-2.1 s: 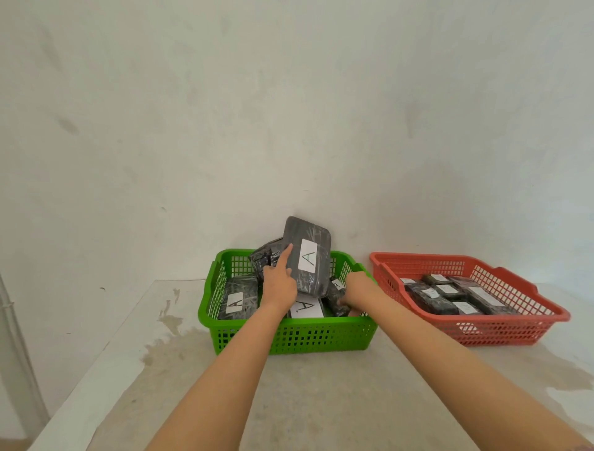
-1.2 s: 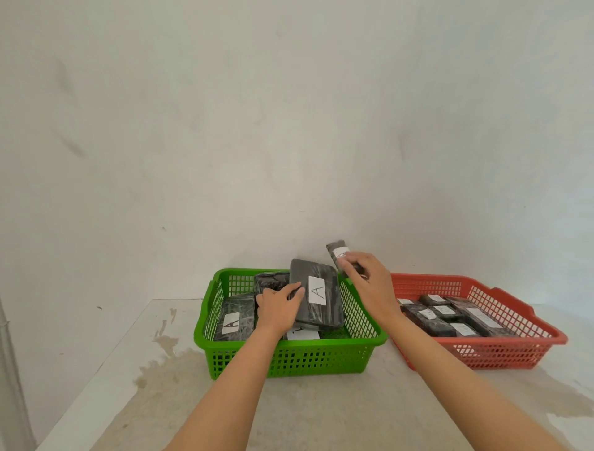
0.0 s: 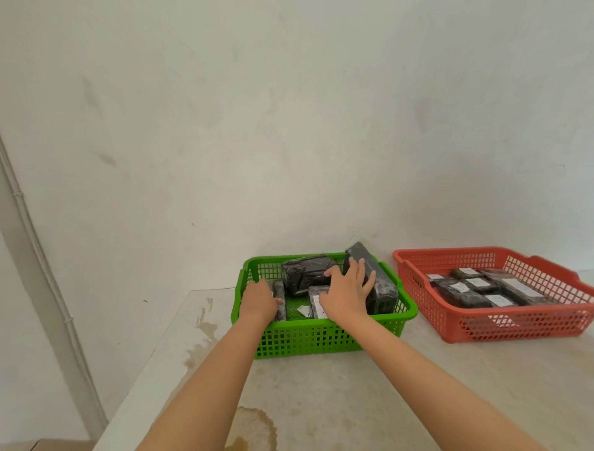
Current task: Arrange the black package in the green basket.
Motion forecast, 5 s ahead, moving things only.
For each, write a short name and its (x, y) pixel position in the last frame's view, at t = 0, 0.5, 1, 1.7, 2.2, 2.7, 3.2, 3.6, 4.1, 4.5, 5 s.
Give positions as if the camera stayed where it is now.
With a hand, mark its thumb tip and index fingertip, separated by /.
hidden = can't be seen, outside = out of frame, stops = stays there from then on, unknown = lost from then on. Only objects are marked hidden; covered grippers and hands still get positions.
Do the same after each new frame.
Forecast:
large flat black package labelled A: (373, 278) (352, 266) (290, 265) (279, 280) (281, 282) (286, 284) (295, 289) (304, 291) (308, 301) (311, 301) (316, 307)
slim black package labelled A: (267, 287) (263, 289) hidden hidden hidden hidden hidden hidden (256, 298) stops
medium black package with wide A label: (318, 303) (318, 303) (324, 306) (329, 308) (344, 305) (365, 305) stops
thick crinkled black package labelled A: (307, 274) (307, 274) (307, 274) (307, 274) (307, 274) (307, 274) (311, 259) (319, 248) (327, 246) (322, 239) (292, 256)
left hand: (282, 296)/(269, 292) (267, 303)/(264, 292) (283, 252)/(296, 261) (250, 263)/(254, 274) (250, 264)/(257, 277) (255, 266)/(262, 278) (264, 270)/(270, 281) (281, 274)/(279, 274) (287, 288)/(274, 274) (292, 287)/(275, 273) (284, 262)/(281, 279)
right hand: (326, 292)/(326, 274) (356, 281)/(359, 252) (282, 294)/(289, 255) (316, 299)/(314, 292) (326, 315)/(331, 282) (345, 310)/(363, 279) (319, 278)/(333, 258) (337, 256)/(344, 245) (340, 250)/(347, 233) (335, 249)/(347, 233) (323, 245)/(319, 253)

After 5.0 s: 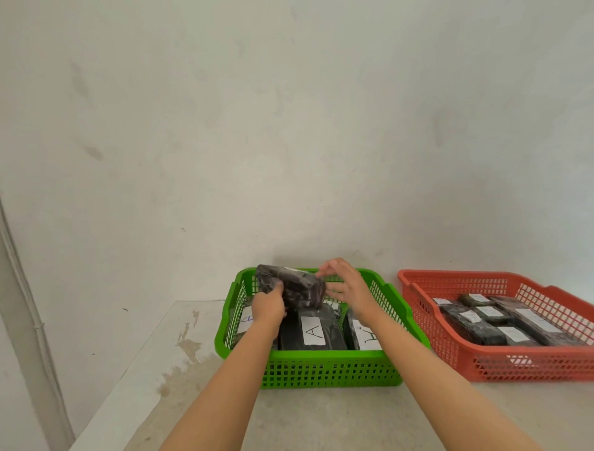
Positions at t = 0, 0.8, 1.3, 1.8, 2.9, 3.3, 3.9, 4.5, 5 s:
thick crinkled black package labelled A: (291, 286) (277, 275) (295, 268) (301, 273) (286, 274) (302, 263) (301, 278) (300, 282) (303, 287)
left hand: (280, 277)/(275, 295) (260, 275)/(253, 287) (280, 274)/(269, 269) (280, 259)/(287, 261) (289, 264)/(283, 269) (269, 259)/(272, 271) (292, 311)/(287, 297) (292, 315)/(271, 295) (292, 314)/(269, 294)
right hand: (325, 261)/(320, 270) (303, 305)/(308, 293) (320, 253)/(315, 258) (307, 280)/(315, 267) (291, 304)/(290, 249) (306, 280)/(308, 247) (299, 299)/(299, 264) (296, 294)/(300, 265) (302, 301)/(306, 271)

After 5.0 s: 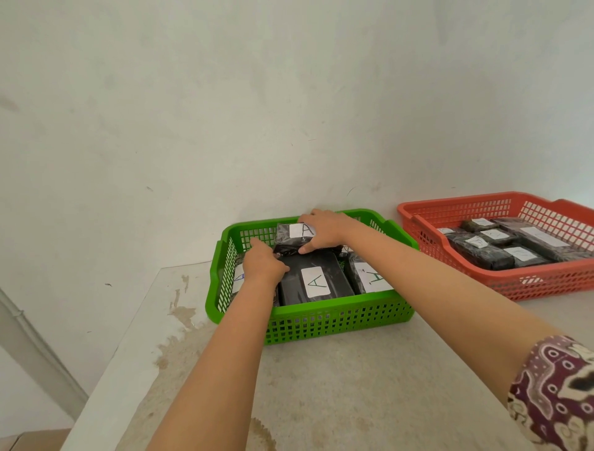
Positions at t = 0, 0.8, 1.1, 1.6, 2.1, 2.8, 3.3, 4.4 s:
thick crinkled black package labelled A: (297, 236) (305, 237) (306, 236) (310, 238) (311, 241) (306, 241) (303, 240) (299, 240)
left hand: (289, 266)/(261, 248) (297, 253)/(285, 226) (295, 250)/(288, 233) (296, 229)/(289, 236) (310, 233)/(302, 231) (302, 211)/(284, 236) (279, 220)/(271, 229) (283, 252)/(285, 236)
right hand: (298, 251)/(298, 218) (300, 219)/(301, 219) (330, 227)/(337, 236) (327, 231)/(334, 227) (325, 236)/(329, 230) (310, 236)/(318, 228) (306, 244)/(318, 228) (305, 240)/(303, 229)

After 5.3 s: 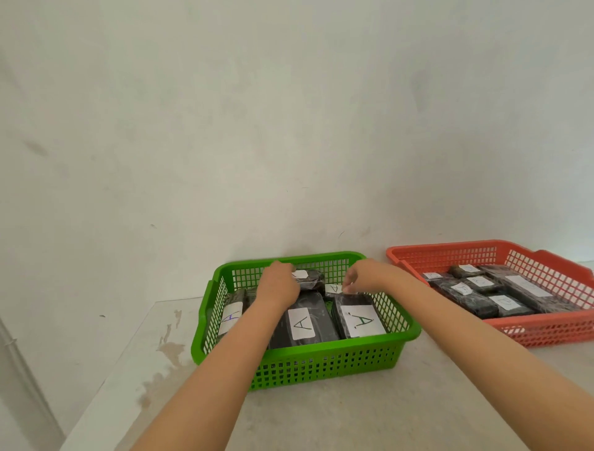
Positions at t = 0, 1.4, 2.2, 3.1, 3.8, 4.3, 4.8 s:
tiny black package labelled A: (334, 290) (337, 289) (351, 282) (341, 268) (352, 285) (349, 290) (335, 289)
left hand: (288, 279)/(291, 272) (313, 281)/(307, 273) (322, 295)/(336, 287) (341, 270)/(336, 271) (326, 288)/(334, 286) (346, 290)/(335, 290) (343, 290)/(335, 292)
right hand: (343, 289)/(343, 287) (337, 282)/(329, 279) (344, 281)/(342, 266) (332, 253)/(335, 251) (340, 280)/(346, 269) (350, 284)/(347, 279) (345, 285)/(342, 276)

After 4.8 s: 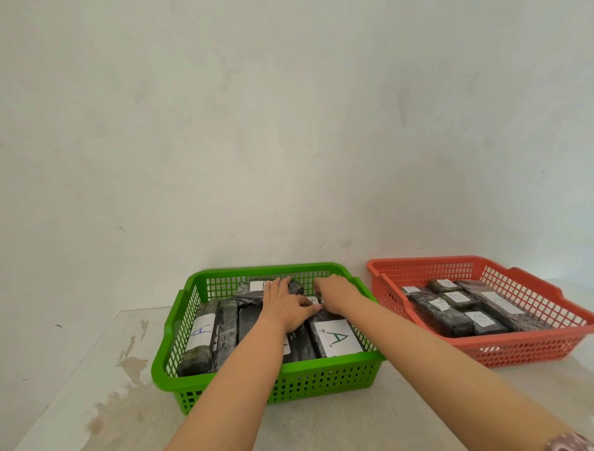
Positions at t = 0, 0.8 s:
left hand: (321, 302)/(313, 303) (300, 298)/(297, 305)
right hand: (324, 297)/(321, 287) (301, 303)/(314, 299)

